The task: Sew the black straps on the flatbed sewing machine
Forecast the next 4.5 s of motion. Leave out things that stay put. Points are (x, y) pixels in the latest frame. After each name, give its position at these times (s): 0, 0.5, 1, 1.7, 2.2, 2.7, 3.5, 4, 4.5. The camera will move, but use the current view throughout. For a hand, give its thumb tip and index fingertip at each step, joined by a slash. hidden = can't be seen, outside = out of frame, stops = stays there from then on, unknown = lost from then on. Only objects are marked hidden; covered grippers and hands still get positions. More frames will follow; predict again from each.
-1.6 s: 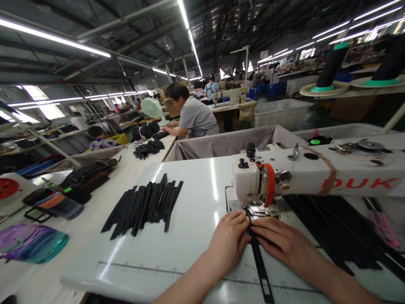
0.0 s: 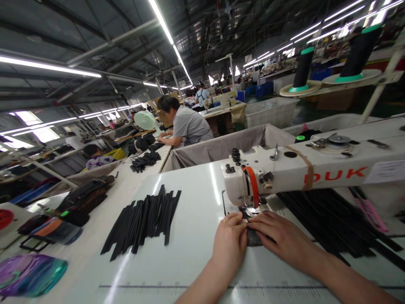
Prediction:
black strap with a slot: (246, 217) (244, 215) (244, 214) (241, 212) (209, 210) (178, 209) stops
black strap: hidden hidden hidden hidden (359, 247) (259, 256) (249, 241) (252, 244) (251, 236)
left hand: (245, 229)/(253, 230) (244, 227)/(251, 230) (244, 226)/(251, 225) (246, 220)/(243, 210) unknown
right hand: (259, 232)/(247, 228) (259, 229)/(247, 223) (258, 229)/(247, 222) (306, 219)/(298, 210) (350, 250)/(345, 232) unknown

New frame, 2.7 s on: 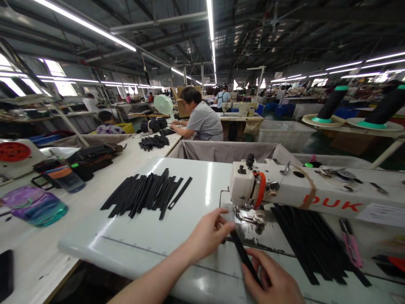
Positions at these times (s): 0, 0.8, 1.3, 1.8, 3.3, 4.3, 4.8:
black strap: (242, 252) (235, 238) (238, 241) (238, 235) (238, 215) (226, 197) (241, 253)
left hand: (224, 217)/(225, 213) (234, 221)/(238, 223) (235, 219)/(237, 223) (235, 218)/(236, 224) (236, 218)/(239, 220) (228, 202)/(230, 205) (234, 230)/(238, 225)

